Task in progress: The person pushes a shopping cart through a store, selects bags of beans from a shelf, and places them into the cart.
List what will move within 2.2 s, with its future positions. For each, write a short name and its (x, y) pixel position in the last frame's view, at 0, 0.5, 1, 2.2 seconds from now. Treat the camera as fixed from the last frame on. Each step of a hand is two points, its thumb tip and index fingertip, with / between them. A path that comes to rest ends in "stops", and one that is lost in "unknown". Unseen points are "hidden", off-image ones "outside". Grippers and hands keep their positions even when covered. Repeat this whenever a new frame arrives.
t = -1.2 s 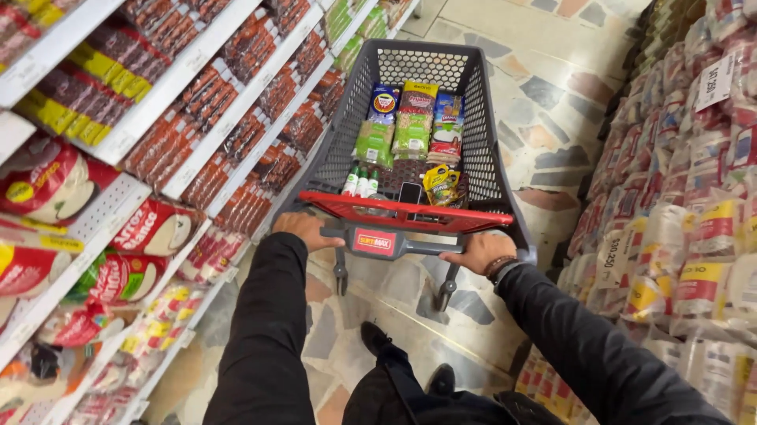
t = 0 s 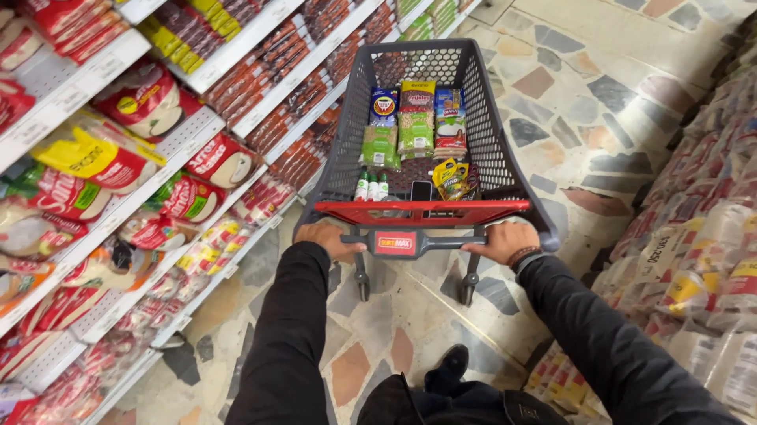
gray shopping cart with red trim: (418, 156) (388, 180) (381, 193) (380, 220)
left hand: (362, 245)/(338, 244) (359, 281)/(333, 270) (378, 302)/(351, 298) (415, 330)/(385, 339)
right hand: (464, 247)/(494, 246) (458, 260)/(488, 251) (469, 258)/(493, 243) (483, 257)/(497, 233)

